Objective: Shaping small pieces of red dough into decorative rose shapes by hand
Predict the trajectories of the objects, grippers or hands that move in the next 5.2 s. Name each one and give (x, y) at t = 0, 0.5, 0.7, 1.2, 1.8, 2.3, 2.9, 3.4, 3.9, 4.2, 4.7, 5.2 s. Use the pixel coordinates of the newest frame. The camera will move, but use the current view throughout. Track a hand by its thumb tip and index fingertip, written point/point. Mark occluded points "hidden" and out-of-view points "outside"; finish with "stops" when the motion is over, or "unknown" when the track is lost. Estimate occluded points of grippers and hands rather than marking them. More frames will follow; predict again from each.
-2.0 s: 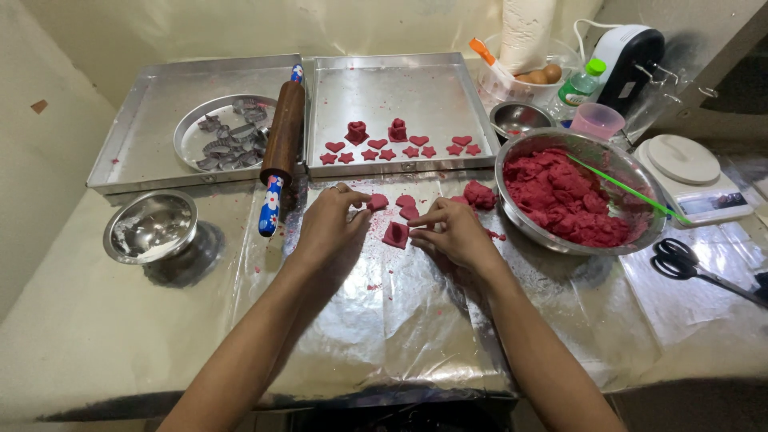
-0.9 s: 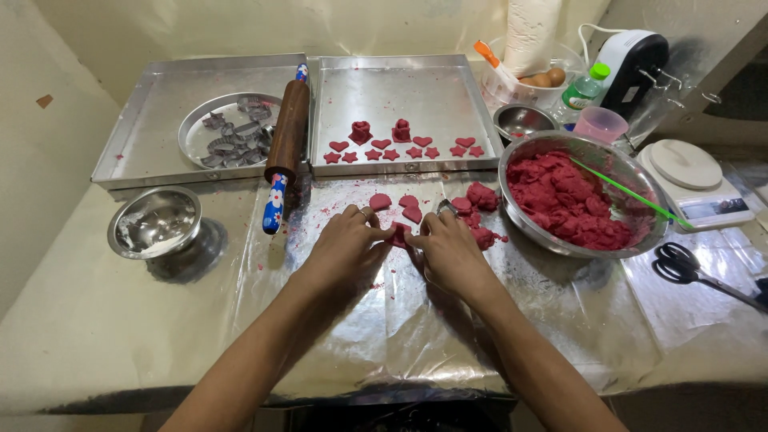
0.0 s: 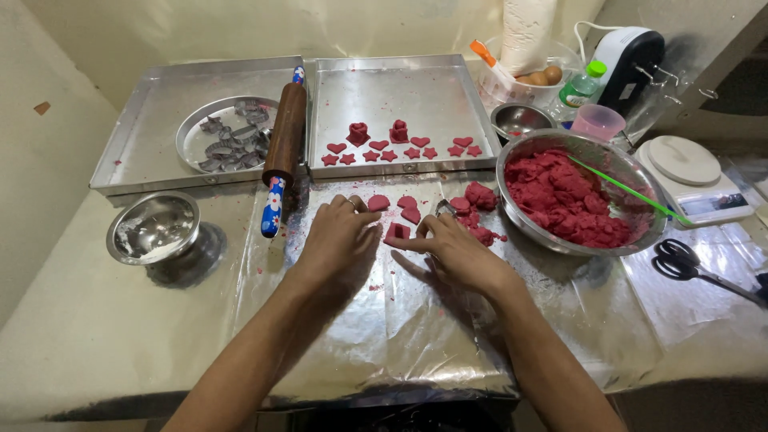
red dough petal: (377, 206) (378, 205) (379, 204) (381, 205) (378, 208) (388, 230) (392, 233) hidden hidden hidden hidden hidden
red dough petal: (410, 215) (410, 215) (410, 215) (409, 213) (406, 218) (416, 225) (404, 233) hidden hidden hidden hidden hidden
left hand: (373, 230)/(380, 222) (376, 214)/(373, 199) (378, 213)/(377, 200) (381, 210)/(382, 200) (384, 212)/(384, 205) (389, 241)/(392, 229) (393, 242)/(391, 232) (392, 243)/(389, 233) (394, 246)/(394, 228) (397, 245)/(396, 223) (402, 248)/(402, 223) (397, 247)/(393, 233)
right hand: (431, 260)/(396, 247) (430, 256)/(397, 251) (442, 242)/(416, 233) (413, 220)/(409, 199) (411, 224)/(406, 215) (422, 228)/(418, 222) (407, 237)/(404, 226) (407, 246)/(411, 224) (407, 242)/(411, 219) (405, 246)/(409, 221) (405, 242)/(410, 216) (412, 238)/(411, 228)

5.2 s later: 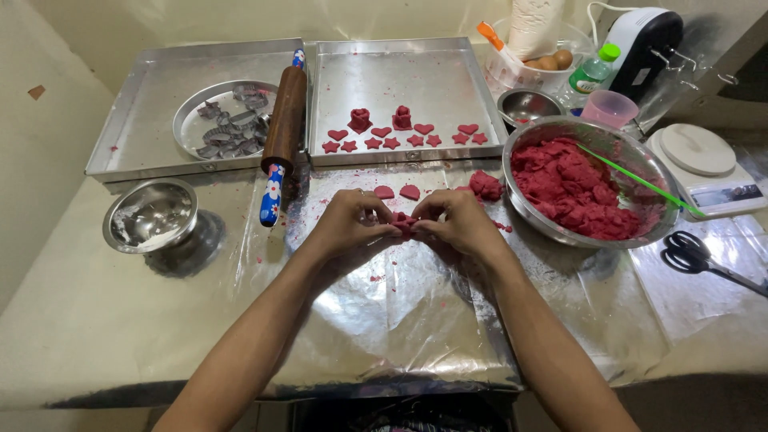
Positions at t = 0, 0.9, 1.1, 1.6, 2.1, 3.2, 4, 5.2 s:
red dough petal: (409, 192) (409, 192) (409, 192) (408, 191) (408, 193) (400, 205) (404, 213) hidden
left hand: (399, 237)/(394, 223) (399, 234)/(397, 210) (399, 236)/(397, 209) (395, 236)/(394, 205) (384, 198)/(383, 187) (403, 211)/(404, 198) (395, 218)/(398, 208) (385, 224)/(407, 202)
right hand: (414, 229)/(413, 218) (408, 234)/(410, 213) (412, 233)/(415, 207) (410, 204)/(406, 187) (411, 196)/(407, 187) (426, 228)/(419, 214) (417, 226)/(411, 215) (417, 227)/(412, 219)

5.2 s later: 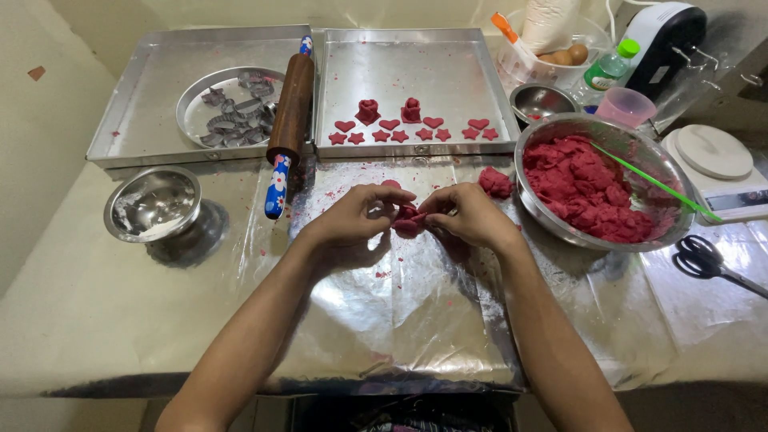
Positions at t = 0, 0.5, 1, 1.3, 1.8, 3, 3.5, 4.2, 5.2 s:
left hand: (392, 219)/(415, 198) (413, 237)/(417, 208) (408, 237)/(414, 210) (407, 237)/(414, 212) (406, 236)/(414, 211) (405, 236)/(413, 210) (403, 234)/(412, 208) (397, 215)/(413, 211) (403, 213)/(415, 209)
right hand: (424, 223)/(419, 215) (426, 221)/(420, 212) (426, 231)/(421, 221) (427, 226)/(420, 214) (426, 227)/(423, 197) (429, 219)/(419, 209) (426, 222)/(417, 199) (422, 228)/(420, 195) (425, 225)/(419, 214)

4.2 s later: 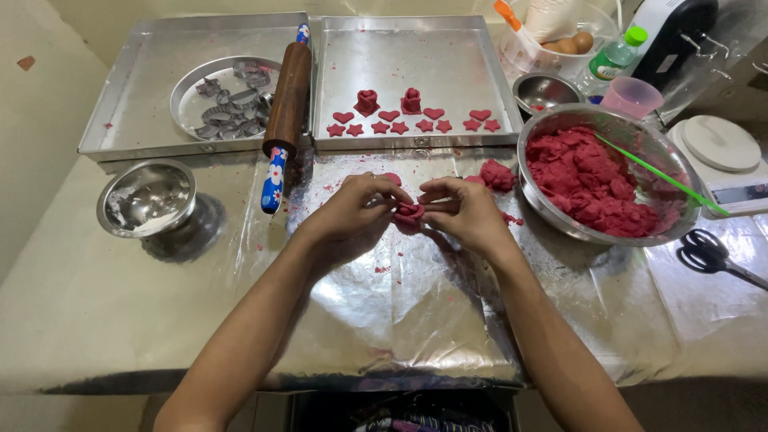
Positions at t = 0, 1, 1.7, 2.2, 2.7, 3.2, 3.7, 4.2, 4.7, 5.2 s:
left hand: (396, 208)/(413, 205) (402, 206)/(415, 202) (404, 212)/(418, 200) (404, 229)/(412, 191) (391, 215)/(410, 189) (399, 214)/(419, 193) (403, 212)/(417, 191) (391, 206)/(407, 186) (388, 191)/(394, 171) (383, 197)/(391, 192)
right hand: (422, 221)/(419, 187) (424, 218)/(419, 208) (420, 238)/(418, 212) (419, 232)/(418, 211) (417, 231)/(415, 211) (418, 229)/(416, 211) (413, 229)/(415, 209) (412, 226)/(415, 204) (411, 228)/(411, 198) (412, 228)/(409, 202)

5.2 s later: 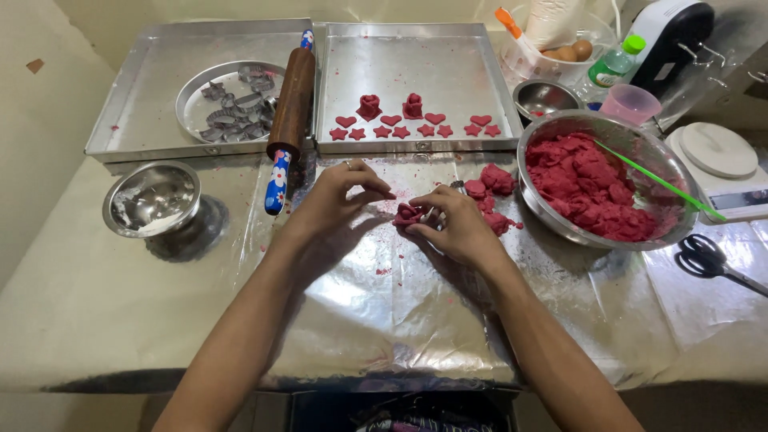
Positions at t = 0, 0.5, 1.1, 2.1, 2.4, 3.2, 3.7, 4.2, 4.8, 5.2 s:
red dough petal: (390, 196) (395, 210) (396, 212) hidden hidden hidden hidden hidden hidden hidden
left hand: (385, 199)/(392, 195) (388, 216)/(395, 214) (388, 219)/(412, 183) (391, 217)/(410, 174) (389, 211)/(407, 176) (394, 210)/(407, 169) (403, 207)/(406, 167) (396, 225)/(407, 187) (395, 230)/(407, 191) (396, 223)/(409, 185)

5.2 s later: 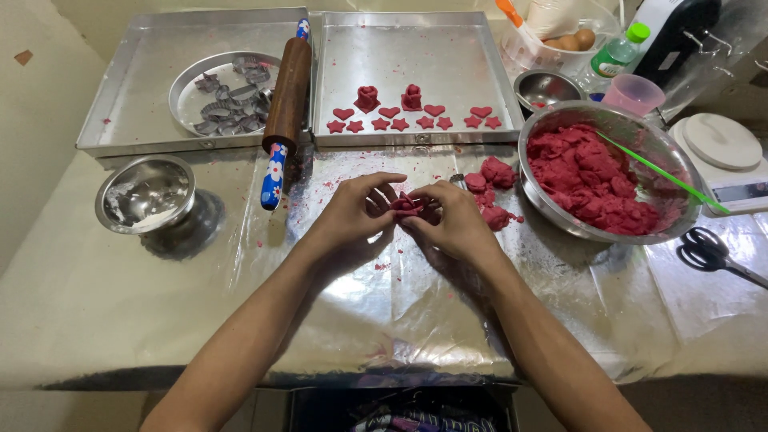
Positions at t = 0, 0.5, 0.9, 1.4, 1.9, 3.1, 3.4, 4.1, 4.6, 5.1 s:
left hand: (394, 217)/(407, 179) (394, 215)/(405, 180) (391, 222)/(406, 187) (399, 221)/(403, 182) (405, 223)/(404, 195) (396, 219)/(398, 205) stops

